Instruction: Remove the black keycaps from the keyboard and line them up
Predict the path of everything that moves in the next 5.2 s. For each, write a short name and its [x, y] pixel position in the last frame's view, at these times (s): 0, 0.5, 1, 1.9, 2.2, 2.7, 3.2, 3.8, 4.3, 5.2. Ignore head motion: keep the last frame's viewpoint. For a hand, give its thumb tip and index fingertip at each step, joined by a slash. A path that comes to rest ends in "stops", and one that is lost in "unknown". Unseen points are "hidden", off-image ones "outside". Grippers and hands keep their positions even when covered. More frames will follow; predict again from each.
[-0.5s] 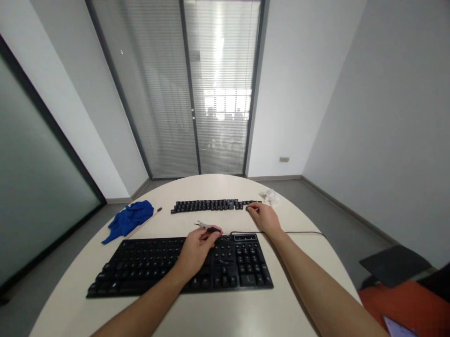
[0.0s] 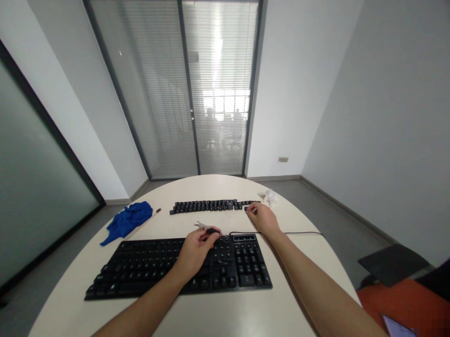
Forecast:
black keyboard: [180, 266] [180, 266] [180, 266] [166, 271] stops
black wire keycap puller: [211, 231] [213, 232] [217, 237] [225, 242] [220, 238] [213, 231] stops
black keycap: hidden hidden hidden hidden hidden [224, 246] [223, 246] [223, 245] [226, 236] [245, 211]
left hand: [219, 233]/[221, 233] [220, 235]/[223, 235] [224, 240]/[228, 240] [228, 247]/[224, 256] [224, 243]/[221, 253] [220, 235]/[220, 238] stops
right hand: [249, 212]/[249, 212] [248, 210]/[246, 211] [248, 210]/[247, 210] [237, 241]/[242, 239] [233, 247]/[228, 242] [230, 252]/[227, 247] [231, 252]/[224, 246] [232, 254]/[221, 246] [228, 245]/[221, 239] [245, 214]/[244, 208]

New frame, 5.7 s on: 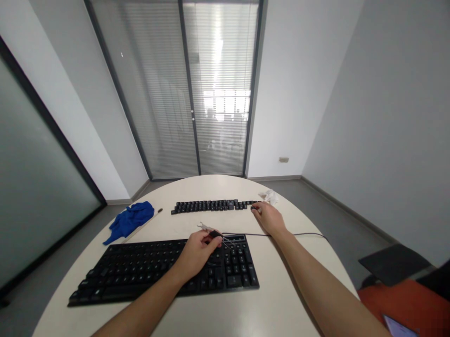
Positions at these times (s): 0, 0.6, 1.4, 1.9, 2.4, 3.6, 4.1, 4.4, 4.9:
black wire keycap puller: [214, 234] [215, 234] [216, 238] [218, 238] [218, 236] [224, 240] [217, 233] [219, 235] [219, 238]
left hand: [222, 238]/[223, 240] [222, 239]/[223, 241] [223, 241]/[226, 242] [224, 241]/[227, 243] [223, 240]/[223, 247] [227, 243]/[224, 250] [225, 237]/[224, 242] [225, 239]/[225, 245] [225, 241]/[228, 243]
right hand: [254, 209]/[253, 206] [254, 209]/[252, 206] [254, 209]/[251, 205] [254, 208]/[251, 204] [252, 208]/[252, 201] [241, 245]/[235, 241] [236, 255]/[230, 249] [237, 251]/[230, 247] [230, 239]/[228, 245]

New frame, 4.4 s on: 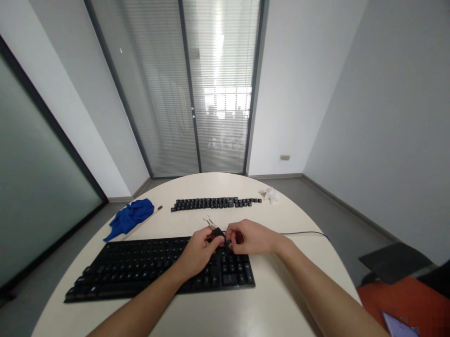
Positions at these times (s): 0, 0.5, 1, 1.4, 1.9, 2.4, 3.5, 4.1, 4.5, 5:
black wire keycap puller: [218, 233] [218, 236] [221, 241] [222, 240] [222, 241] [222, 242] [221, 241] [221, 239] [224, 243] [227, 239]
black keycap: [229, 243] [229, 237] [228, 235] [240, 214] [258, 206] [260, 208] [254, 204] stops
left hand: [224, 237]/[224, 242] [224, 238]/[227, 240] [227, 244]/[230, 245] [227, 242]/[229, 243] [227, 243]/[229, 244] [226, 244]/[229, 245] [227, 244]/[229, 244] [226, 242]/[229, 242] [229, 247]/[230, 246] [229, 244]/[223, 253]
right hand: [236, 249]/[229, 245] [229, 237]/[227, 242] [231, 242]/[226, 239] [240, 215]/[239, 213] [260, 206]/[257, 205] [263, 209]/[260, 206] [257, 206]/[254, 199] [252, 207]/[251, 208] [245, 246]/[238, 241] [241, 249]/[234, 241]

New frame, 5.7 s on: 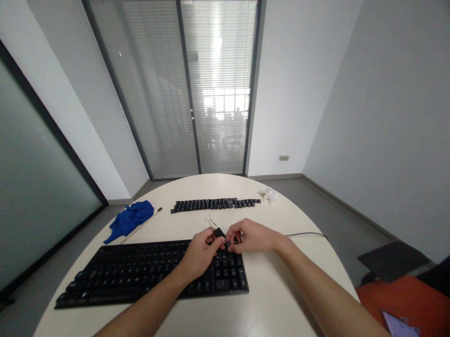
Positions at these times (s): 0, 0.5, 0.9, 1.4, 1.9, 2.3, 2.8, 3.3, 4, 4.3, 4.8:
black keyboard: [157, 271] [157, 271] [157, 271] [157, 271] [157, 271] [157, 271] [152, 273] [222, 263] [255, 260] [264, 258] [270, 255]
black wire keycap puller: [219, 233] [219, 235] [220, 236] [220, 236] [220, 236] [217, 233] [177, 220] [173, 218] [177, 219] [181, 223] [190, 237]
black keycap: [228, 244] [229, 239] [249, 203] [259, 204] [257, 203] stops
left hand: [225, 237]/[224, 243] [226, 238]/[228, 242] [226, 240]/[227, 243] [226, 241]/[228, 244] [226, 241]/[228, 245] [224, 236]/[224, 241] [184, 221]/[186, 222] [179, 218]/[182, 218] [183, 221]/[184, 225] [187, 226]/[187, 230] [192, 244]/[191, 247]
right hand: [232, 251]/[228, 246] [232, 240]/[225, 238] [249, 206]/[248, 203] [259, 206]/[259, 204] [259, 206]/[257, 202] [248, 209]/[246, 209] [188, 290]/[189, 245] [255, 280]/[241, 243] [193, 289]/[186, 240] [206, 290]/[196, 244] [204, 260]/[202, 254]

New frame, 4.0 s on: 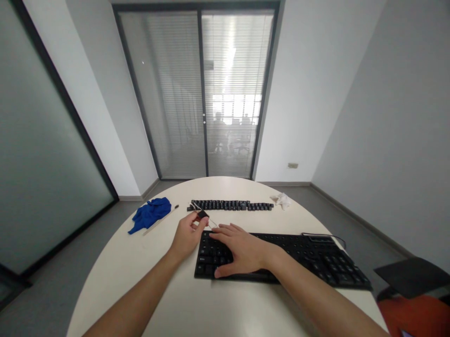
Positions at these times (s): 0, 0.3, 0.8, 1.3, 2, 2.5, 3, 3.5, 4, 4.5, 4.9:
black keyboard: [276, 258] [284, 258] [290, 258] stops
black wire keycap puller: [202, 215] [205, 219] [212, 233] [213, 234] [220, 244] [221, 238] [222, 238] [213, 233] [212, 234] [207, 227] [192, 213]
black keycap: hidden hidden hidden hidden hidden hidden hidden [220, 242] [220, 242] [219, 241] [203, 221]
left hand: [208, 217]/[207, 222] [210, 222]/[210, 226] [215, 239]/[214, 242] [216, 240]/[212, 245] [222, 251]/[221, 251] [220, 243]/[220, 244] [221, 244]/[220, 246] [216, 238]/[213, 245] [217, 239]/[214, 245] [217, 231]/[211, 234] [200, 214]/[197, 215]
right hand: [219, 280]/[209, 235] [230, 283]/[217, 240] [226, 255]/[223, 250] [230, 246]/[226, 242] [230, 247]/[227, 243] [230, 246]/[227, 243] [230, 246]/[227, 242] [230, 246]/[227, 243] [231, 246]/[227, 242] [230, 244]/[225, 240] [229, 244]/[223, 238]

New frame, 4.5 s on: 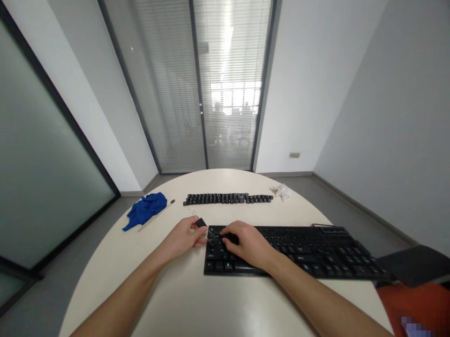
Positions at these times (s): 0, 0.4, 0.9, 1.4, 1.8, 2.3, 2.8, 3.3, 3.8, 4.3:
black wire keycap puller: [200, 223] [186, 208] [170, 204] [170, 203] stops
black keycap: [213, 237] [198, 216] [181, 208] [180, 206] [185, 205] stops
left hand: [211, 227]/[205, 230] [194, 209]/[191, 211] [176, 204]/[176, 204] [175, 203]/[176, 203] [178, 204]/[180, 204] [179, 202]/[179, 206] [179, 202]/[179, 203] [181, 201]/[183, 201] stops
right hand: [225, 240]/[220, 236] [224, 239]/[218, 234] [205, 214]/[205, 213] [189, 207]/[189, 207] [185, 208]/[185, 203] [185, 206]/[185, 204] [185, 203]/[186, 204] [184, 202]/[189, 201] stops

